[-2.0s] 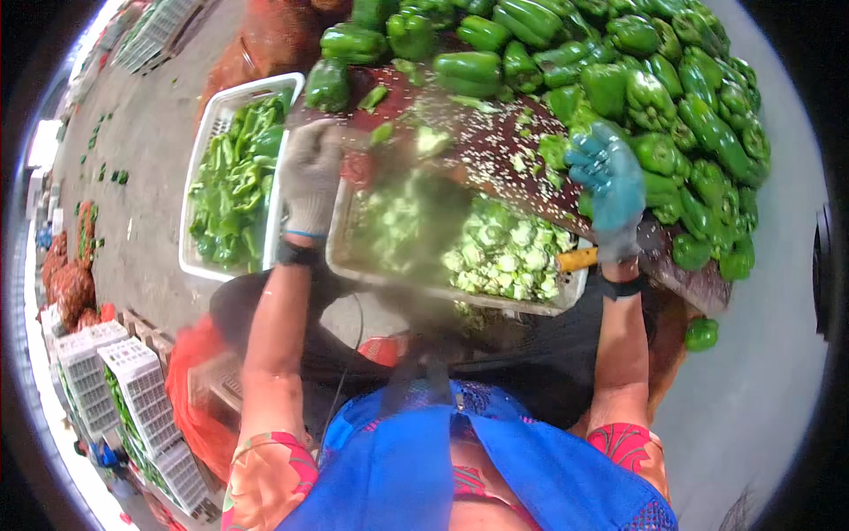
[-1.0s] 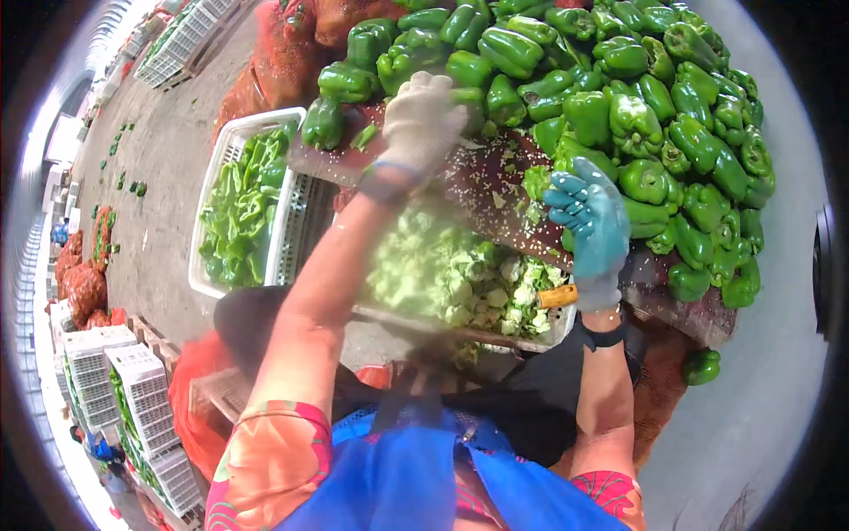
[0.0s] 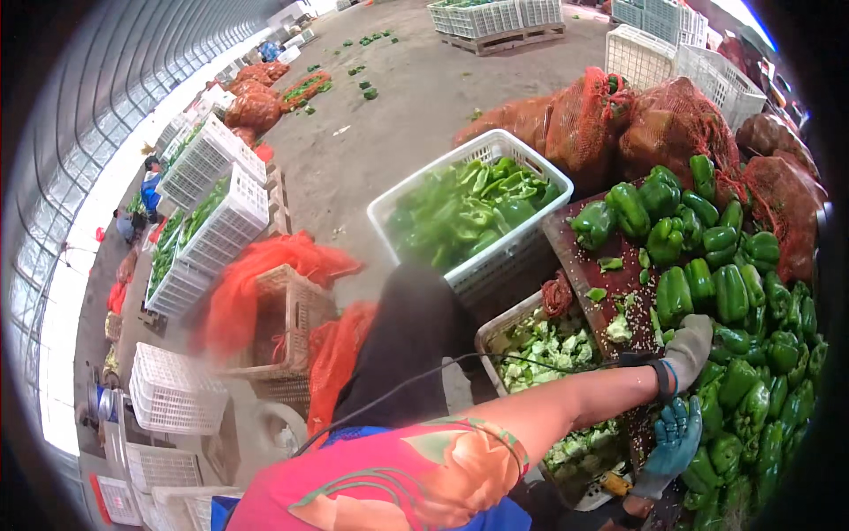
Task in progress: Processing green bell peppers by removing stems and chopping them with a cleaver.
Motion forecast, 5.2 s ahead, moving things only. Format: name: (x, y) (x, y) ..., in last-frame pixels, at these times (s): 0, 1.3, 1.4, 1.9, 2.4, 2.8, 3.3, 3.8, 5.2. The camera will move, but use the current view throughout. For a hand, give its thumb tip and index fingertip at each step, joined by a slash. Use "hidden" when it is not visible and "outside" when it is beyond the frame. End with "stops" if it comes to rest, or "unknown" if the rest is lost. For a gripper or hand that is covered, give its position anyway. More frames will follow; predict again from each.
green bell pepper: hidden (651, 386) (645, 389) (676, 388) (655, 372) (662, 385) (689, 399) (668, 377) (635, 405)
left hand: (696, 340)/(699, 329) (646, 402)/(646, 381) (643, 400)/(645, 385) (681, 367)/(671, 354) (634, 360)/(658, 341) (639, 396)/(656, 360) (611, 328)/(624, 320) (625, 354)/(636, 345) (601, 409)/(602, 389)
right hand: (693, 416)/(692, 399) (651, 407)/(647, 386) (645, 408)/(644, 386) (687, 393)/(678, 376) (635, 395)/(659, 371) (668, 398)/(680, 381) (689, 408)/(702, 398) (660, 394)/(683, 366) (643, 414)/(646, 396)

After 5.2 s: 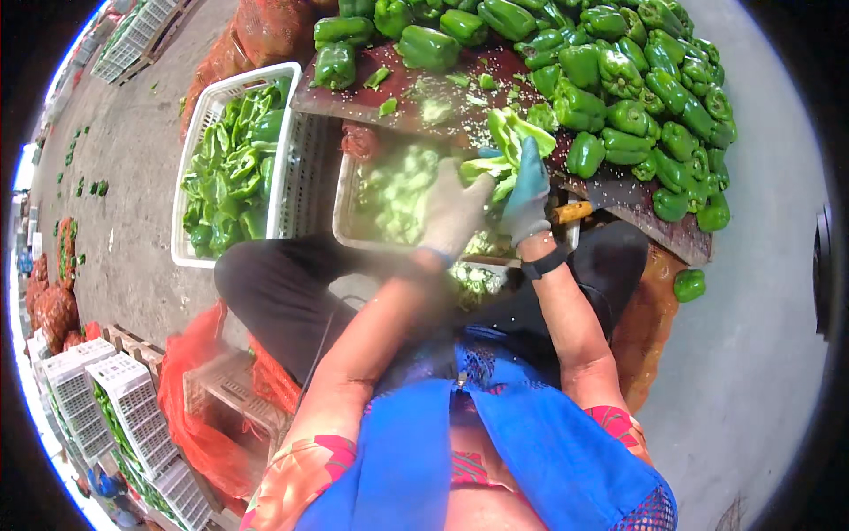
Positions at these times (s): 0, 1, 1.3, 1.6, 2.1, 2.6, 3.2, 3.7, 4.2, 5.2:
green bell pepper: (509, 149) (505, 199) (511, 219) (518, 199) (534, 162) (485, 157) (489, 161) (380, 96) (217, 114) hidden
left hand: (486, 177)/(470, 165) (490, 165)/(488, 145) (492, 192)/(490, 184) (444, 133)/(439, 126) (509, 192)/(505, 189) (466, 190)/(465, 203) (474, 207)/(483, 191) (387, 136)/(377, 112) (209, 98)/(213, 93) (584, 202)/(597, 183)
right hand: (524, 147)/(511, 135) (511, 160)/(500, 166) (508, 180)/(503, 179) (529, 168)/(511, 169) (554, 142)/(537, 138) (492, 164)/(501, 133) (506, 171)/(512, 140) (439, 140)/(437, 108) (475, 207)/(461, 191) (619, 201)/(614, 194)

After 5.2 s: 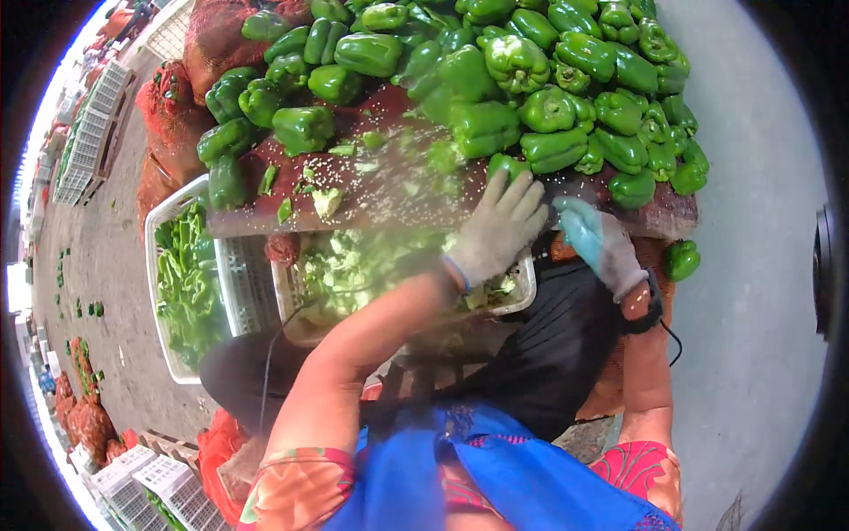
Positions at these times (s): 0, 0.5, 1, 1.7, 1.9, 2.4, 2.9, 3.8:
small green bell pepper: (507, 173) (477, 175) (425, 151) (346, 149) stops
large green bell pepper: (484, 129) (484, 129) (484, 129) (484, 129) (494, 130) (471, 136) (465, 154) (454, 185)
left hand: (526, 233)/(537, 206) (484, 220)/(489, 210) (462, 202)/(467, 174) (480, 157)/(495, 118) (478, 140)/(478, 113) (458, 131)/(452, 132) (476, 135)/(473, 125) (459, 161)/(414, 123)
right hand: (567, 220)/(562, 209) (540, 226)/(534, 210) (528, 218)/(531, 206) (530, 196)/(529, 184) (536, 171)/(532, 159) (491, 119)/(491, 110) (476, 104)/(465, 88) (455, 115)/(440, 91)

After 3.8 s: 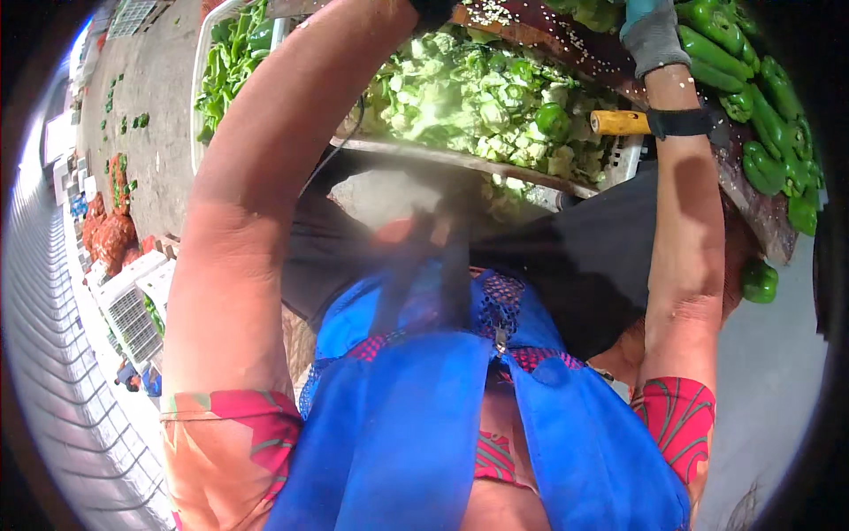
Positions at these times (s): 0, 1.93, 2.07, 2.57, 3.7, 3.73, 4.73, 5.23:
large green bell pepper: (590, 11) outside outside outside outside outside (464, 37) outside
left hand: outside outside outside outside outside outside (431, 45)/(461, 41) outside
right hand: outside outside outside outside outside outside (543, 47)/(510, 54) (675, 3)/outside

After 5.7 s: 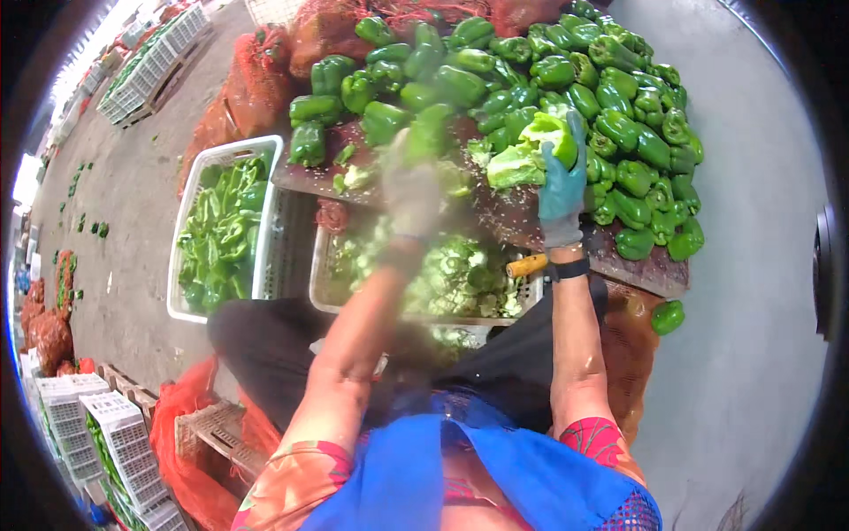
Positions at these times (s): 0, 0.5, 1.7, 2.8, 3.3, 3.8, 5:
large green bell pepper: (533, 150) (522, 187) (497, 217) (459, 246) (476, 238) (436, 251) (441, 284)
left hand: (436, 161)/(418, 132) (413, 182)/(428, 166) (396, 220)/(404, 201) (401, 239)/(407, 225) (252, 190)/(247, 175) (417, 239)/(404, 216) (415, 259)/(418, 256)
right hand: (543, 148)/(571, 115) (544, 186)/(532, 154) (511, 210)/(506, 187) (475, 224)/(464, 221) (487, 210)/(463, 204) (443, 215)/(425, 202) (444, 246)/(429, 224)

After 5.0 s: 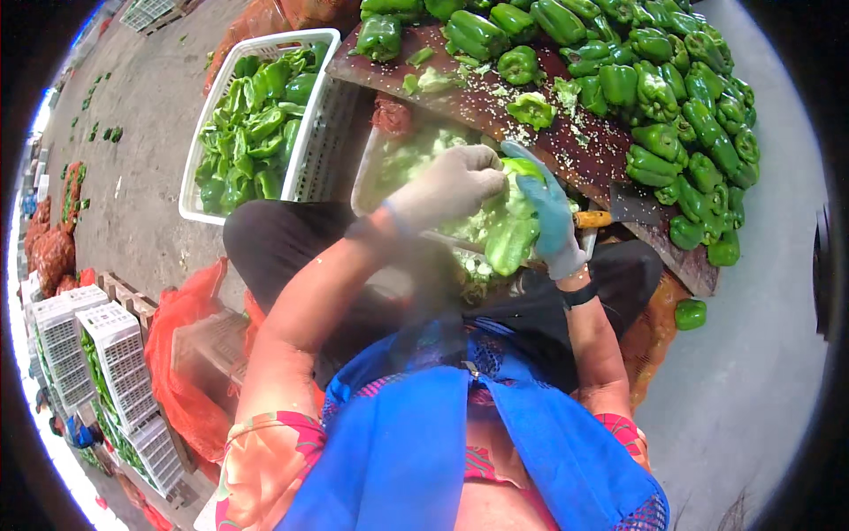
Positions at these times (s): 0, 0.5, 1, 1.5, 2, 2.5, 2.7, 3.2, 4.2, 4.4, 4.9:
large green bell pepper: (513, 215) (529, 186) (521, 76) (417, 75) (233, 67) hidden hidden hidden hidden hidden hidden
green pepper top piece: (531, 110) (531, 110) (531, 110) (531, 110) (531, 110) (531, 110) (531, 110) (536, 98) (577, 124) (583, 122) (592, 115)
left hand: (495, 181)/(495, 179) (520, 196)/(532, 157) (509, 100)/(493, 57) (418, 78)/(423, 51) (237, 49)/(217, 46) (457, 101)/(449, 104) (518, 118)/(503, 100) (528, 99)/(519, 89) (572, 110)/(572, 116) (563, 106)/(564, 115) (584, 110)/(579, 114)
right hand: (526, 175)/(510, 148) (558, 161)/(539, 140) (540, 162)/(520, 150) (517, 125)/(498, 109) (554, 172)/(536, 163) (624, 204)/(608, 186) (610, 168)/(602, 150) (524, 101)/(536, 90) (579, 117)/(564, 112) (589, 115)/(568, 112) (592, 110)/(581, 103)

